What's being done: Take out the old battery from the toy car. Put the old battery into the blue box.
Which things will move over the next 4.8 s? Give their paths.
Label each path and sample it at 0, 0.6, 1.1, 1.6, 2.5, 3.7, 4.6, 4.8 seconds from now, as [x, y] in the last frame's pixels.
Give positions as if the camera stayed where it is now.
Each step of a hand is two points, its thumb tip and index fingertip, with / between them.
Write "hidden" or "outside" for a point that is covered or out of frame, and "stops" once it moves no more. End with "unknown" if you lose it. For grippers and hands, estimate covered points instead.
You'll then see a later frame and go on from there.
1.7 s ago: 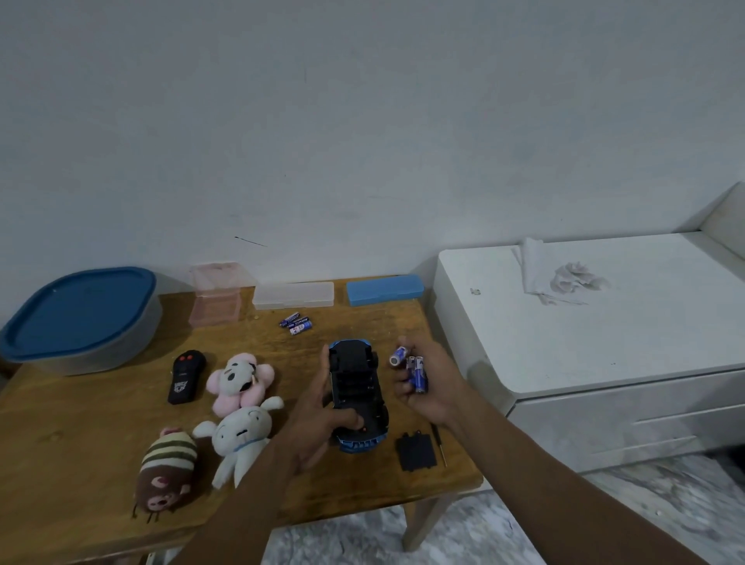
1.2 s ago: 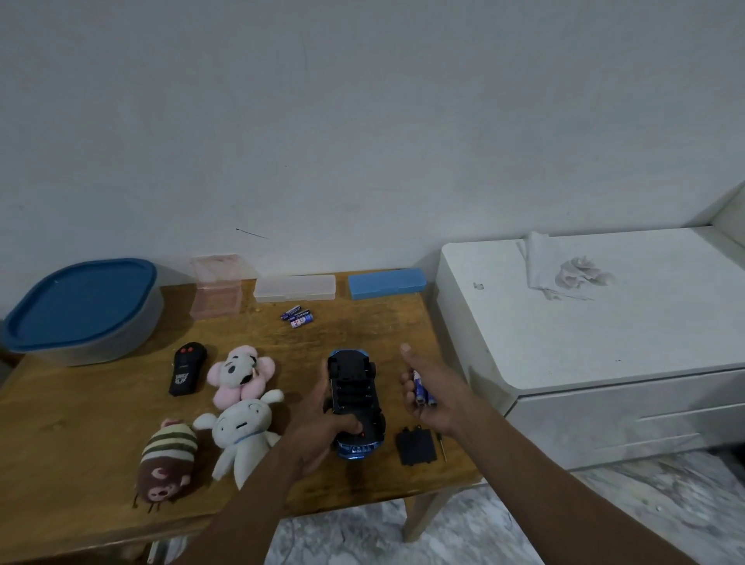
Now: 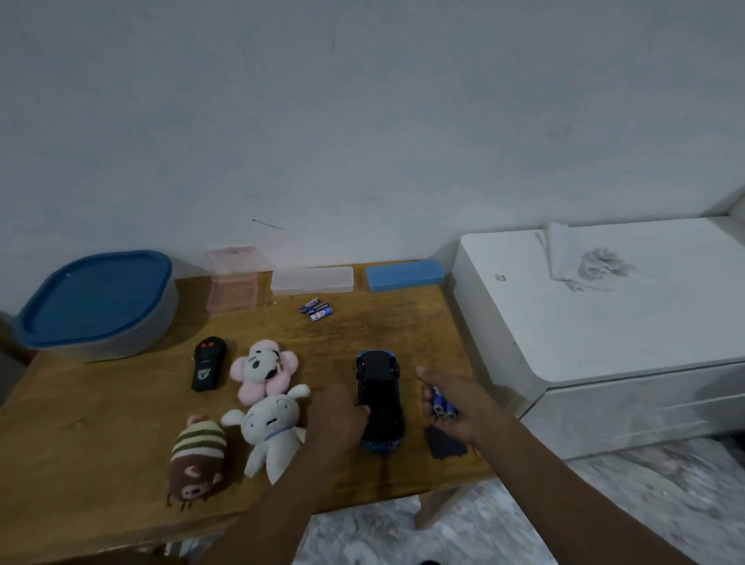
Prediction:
blue and black toy car: [380, 400] [367, 409] stops
bunch of blue batteries: [441, 403] [463, 361] [462, 292] [451, 284] [448, 283] hidden [415, 265] [415, 265]
left hand: [364, 401]/[360, 403] [375, 312]/[370, 290] [405, 283]/[397, 260] [394, 278]/[397, 258] [398, 274]/[398, 272] [400, 247]/[400, 245] [398, 252]/[399, 252] [400, 257]/[401, 253]
right hand: [411, 374]/[415, 381] [442, 331]/[444, 335] [442, 285]/[444, 291] [433, 283]/[438, 281] [432, 279]/[435, 277] [420, 269]/[408, 260] [430, 270]/[429, 256] [428, 262]/[422, 247]

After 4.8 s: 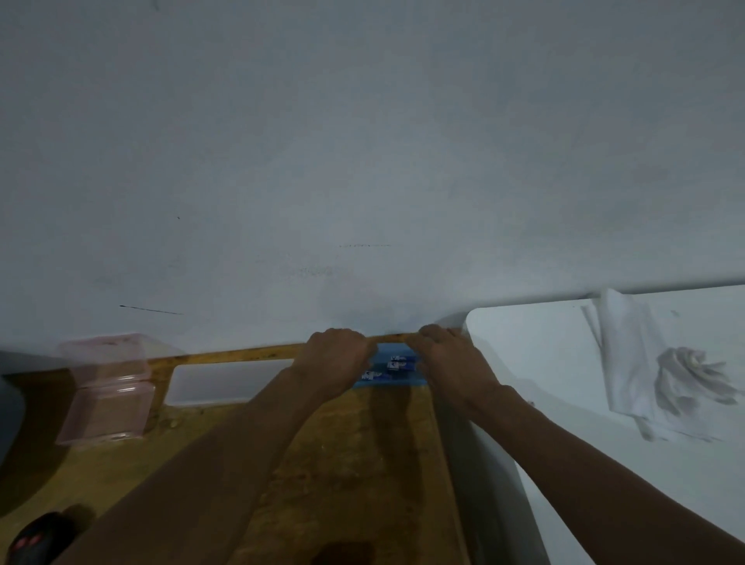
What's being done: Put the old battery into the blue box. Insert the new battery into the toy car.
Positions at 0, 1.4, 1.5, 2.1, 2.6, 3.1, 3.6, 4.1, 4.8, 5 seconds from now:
blue and black toy car: outside outside outside outside outside outside outside outside [208, 465] [201, 466]
left hand: [368, 355]/[373, 342] [321, 433]/[330, 400] [320, 433]/[329, 401] [323, 402]/[339, 364] outside/[262, 543] outside outside outside outside/[102, 458] outside/[92, 464]
right hand: [412, 364]/[406, 335] [415, 397]/[412, 366] [412, 392]/[409, 361] [400, 413]/[403, 380] outside/[355, 563] outside outside outside [238, 473]/[222, 454] [243, 478]/[230, 449]

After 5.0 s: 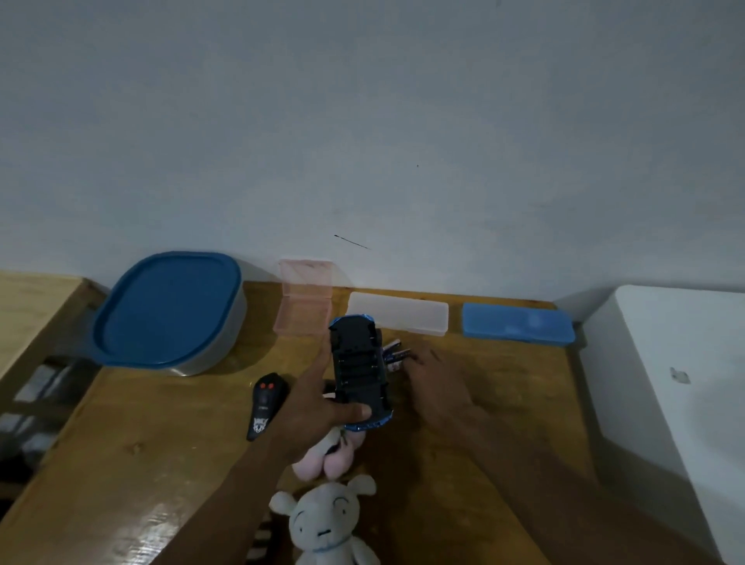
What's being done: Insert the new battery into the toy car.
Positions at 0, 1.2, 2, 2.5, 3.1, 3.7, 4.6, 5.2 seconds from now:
blue and black toy car: [360, 373] [401, 368] [399, 349] [392, 344] [389, 353] [374, 363] [364, 359] [365, 360]
blue AA battery: [395, 366] [407, 373] [385, 352] [367, 348] [344, 358] [331, 362] [333, 347] [345, 337]
left hand: [368, 412]/[344, 332] [366, 441]/[358, 335] [386, 422]/[363, 322] [367, 422]/[360, 322] [334, 431]/[340, 330] [302, 440]/[315, 331] [328, 405]/[329, 329] [340, 388]/[336, 318]
right hand: [408, 381]/[397, 359] [418, 368]/[424, 369] [401, 347]/[406, 357] [378, 347]/[389, 353] [359, 362]/[395, 363] [327, 365]/[375, 352] [398, 352]/[393, 346] [399, 371]/[389, 350]

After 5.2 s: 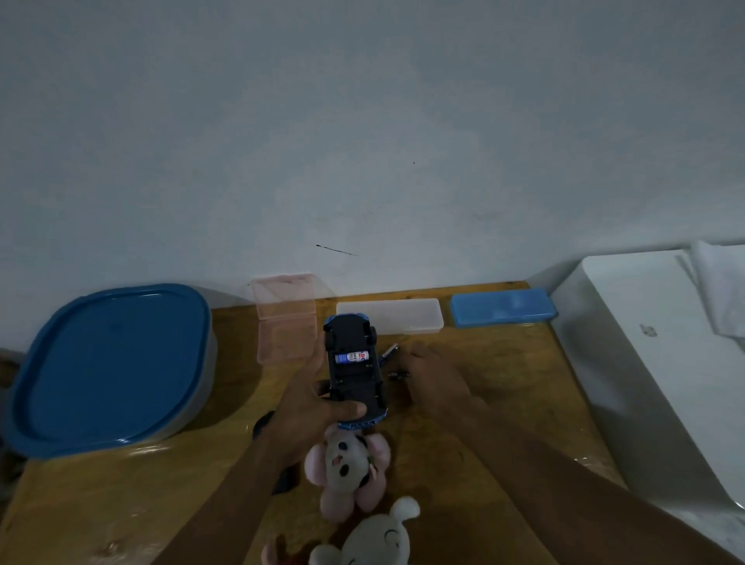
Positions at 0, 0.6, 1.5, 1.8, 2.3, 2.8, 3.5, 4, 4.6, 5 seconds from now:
blue and black toy car: [355, 370] [359, 378] [350, 383] [346, 384] [348, 381] [346, 375] [346, 350] [349, 356] [346, 371] [342, 370]
blue AA battery: [352, 356] [357, 363] [341, 366] [340, 365] [340, 362] [339, 360] [344, 338] [345, 343] [343, 356] [340, 355]
blue AA battery: [395, 374] [413, 364] hidden hidden hidden [345, 373] [346, 349] [347, 354] [345, 367] [341, 366]
blue AA battery: [389, 352] [389, 352] hidden hidden hidden hidden hidden [401, 345] [359, 371] [343, 374]
left hand: [363, 413]/[337, 337] [371, 426]/[347, 341] [367, 430]/[338, 339] [365, 431]/[338, 336] [358, 428]/[347, 351] [354, 418]/[337, 344] [357, 390]/[336, 330] [360, 397]/[336, 330] [363, 414]/[330, 336] [359, 419]/[334, 342]
right hand: [408, 378]/[391, 358] [411, 353]/[416, 346] [351, 382]/[345, 368] [350, 396]/[332, 373] [351, 393]/[338, 368] [367, 372]/[347, 345] [396, 364]/[388, 350] [401, 350]/[396, 331] [374, 355]/[380, 360] [362, 363]/[367, 366]

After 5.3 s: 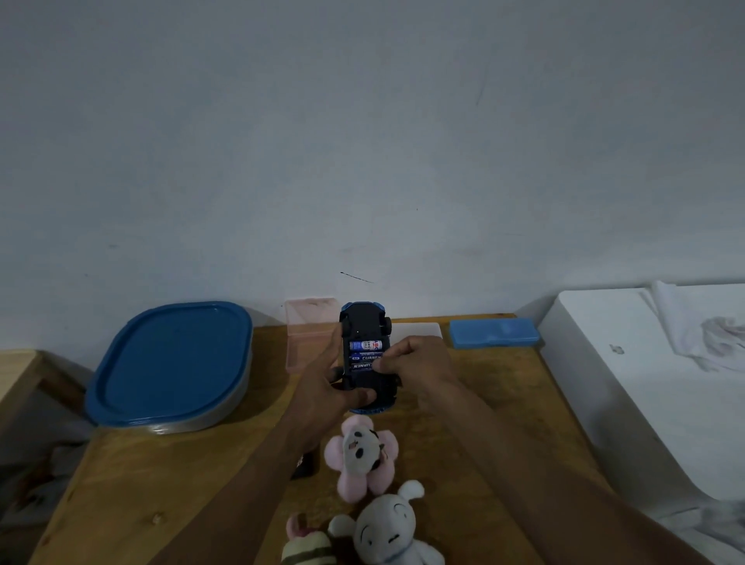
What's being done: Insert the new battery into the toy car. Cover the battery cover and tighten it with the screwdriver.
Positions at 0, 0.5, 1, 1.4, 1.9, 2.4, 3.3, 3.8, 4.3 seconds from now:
blue and black toy car: [368, 356] [370, 353] [368, 367] [379, 390] [471, 432] [557, 539] [553, 546] [592, 541] [561, 515]
blue AA battery: [365, 345] [369, 341] [364, 353] [377, 376] [469, 418] [551, 521] [547, 525] hidden hidden
blue AA battery: [365, 355] [368, 353] [364, 363] [375, 386] [470, 431] [555, 536] [552, 540] hidden hidden
blue AA battery: [364, 365] [367, 362] [362, 373] [373, 395] [469, 442] [560, 551] [556, 556] [593, 551] hidden
black battery cover: hidden hidden hidden hidden [591, 562] [591, 562] [609, 550] [584, 513] [547, 493]
left hand: [373, 399]/[361, 341] [376, 394]/[370, 331] [370, 409]/[365, 341] [382, 433]/[371, 360] [478, 480]/[454, 393] outside/[522, 491] outside/[514, 494] outside/[575, 495] outside/[552, 470]
right hand: [373, 364]/[386, 359] [374, 360]/[396, 342] [373, 373]/[393, 343] [383, 394]/[405, 365] [495, 420]/[499, 408] outside/[608, 536] [622, 543]/[626, 541] [605, 500]/[606, 494] [567, 481]/[573, 479]

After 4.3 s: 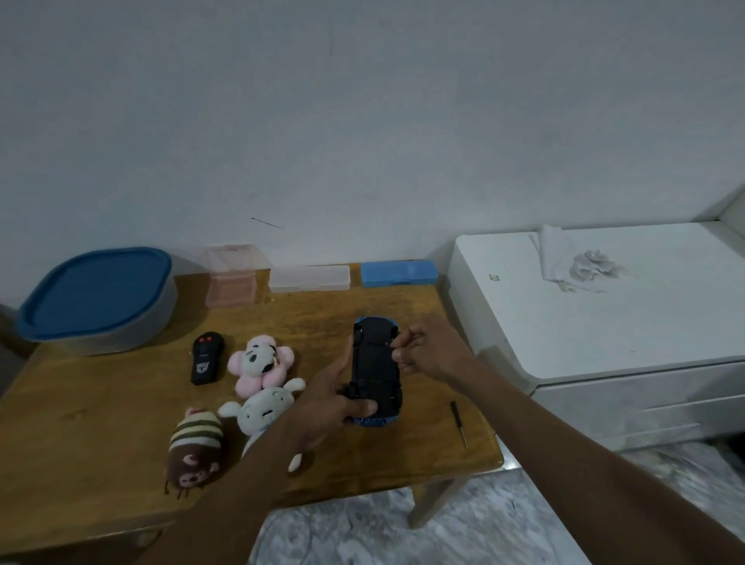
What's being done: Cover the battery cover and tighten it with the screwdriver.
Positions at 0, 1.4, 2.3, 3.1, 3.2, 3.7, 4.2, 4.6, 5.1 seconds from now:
blue and black toy car: [376, 370] [376, 360] [378, 362] [390, 367] [394, 370] [404, 389] [407, 392] [406, 384] [399, 342]
black battery cover: [375, 361] [376, 350] [378, 353] [390, 363] [394, 366] [404, 384] [408, 387] [407, 379] [400, 337]
small black screwdriver: [459, 422] [459, 422] [459, 422] [459, 422] [459, 422] [459, 422] [459, 422] [459, 397] [435, 287]
left hand: [378, 408]/[369, 337] [377, 397]/[366, 326] [380, 401]/[363, 327] [381, 365]/[377, 327] [379, 361]/[379, 327] [396, 393]/[388, 350] [403, 397]/[384, 355] [400, 388]/[385, 353] [393, 344]/[379, 309]
right hand: [396, 355]/[397, 350] [393, 347]/[391, 336] [396, 346]/[395, 345] [397, 356]/[422, 336] [403, 359]/[427, 341] [422, 381]/[436, 366] [462, 399]/[463, 397] [458, 404]/[461, 407] [432, 285]/[435, 274]

